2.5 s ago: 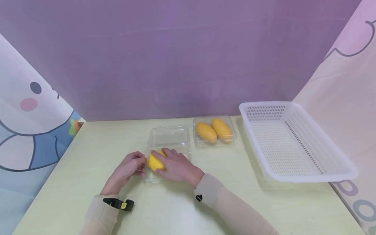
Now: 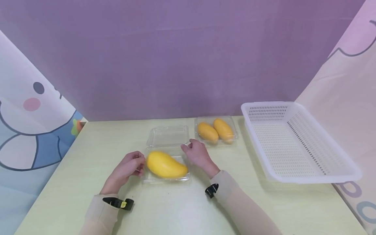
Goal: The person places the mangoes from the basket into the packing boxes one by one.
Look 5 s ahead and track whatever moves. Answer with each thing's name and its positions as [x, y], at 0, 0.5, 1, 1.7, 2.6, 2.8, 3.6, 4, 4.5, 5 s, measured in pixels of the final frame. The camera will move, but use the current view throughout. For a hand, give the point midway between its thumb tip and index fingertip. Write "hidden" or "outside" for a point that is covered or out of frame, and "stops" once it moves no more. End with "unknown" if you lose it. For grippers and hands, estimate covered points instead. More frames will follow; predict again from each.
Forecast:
right hand: [184, 142] [186, 138] [187, 133] [187, 126] [189, 123] [189, 125] [189, 139] [190, 146] [189, 153] [189, 156]

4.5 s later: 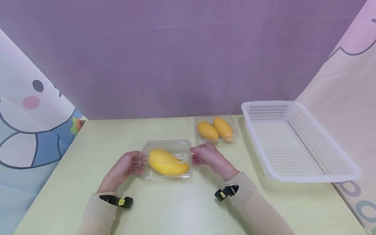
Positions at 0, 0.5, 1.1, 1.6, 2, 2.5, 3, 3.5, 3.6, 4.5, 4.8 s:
right hand: [189, 152] [189, 155] [189, 156] [189, 156] [189, 156] [190, 157] [190, 166] [190, 175] stops

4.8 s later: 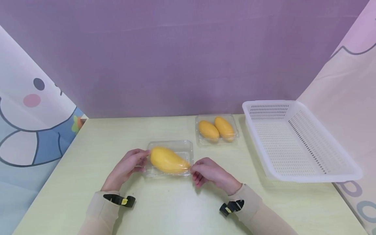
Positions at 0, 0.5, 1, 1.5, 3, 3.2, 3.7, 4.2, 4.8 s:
large yellow mango: [169, 161] [169, 159] [168, 157] [171, 154] [171, 147] [170, 146] [170, 143] [170, 140] hidden
clear plastic clamshell box: [169, 159] [169, 157] [169, 154] [171, 152] [171, 146] [171, 145] [170, 141] [170, 138] hidden
left hand: [148, 154] [148, 153] [146, 156] [148, 157] [148, 155] [148, 153] [148, 149] [148, 145] unknown
right hand: [189, 175] [189, 171] [190, 169] [190, 167] [189, 158] [189, 156] [188, 152] [188, 150] unknown

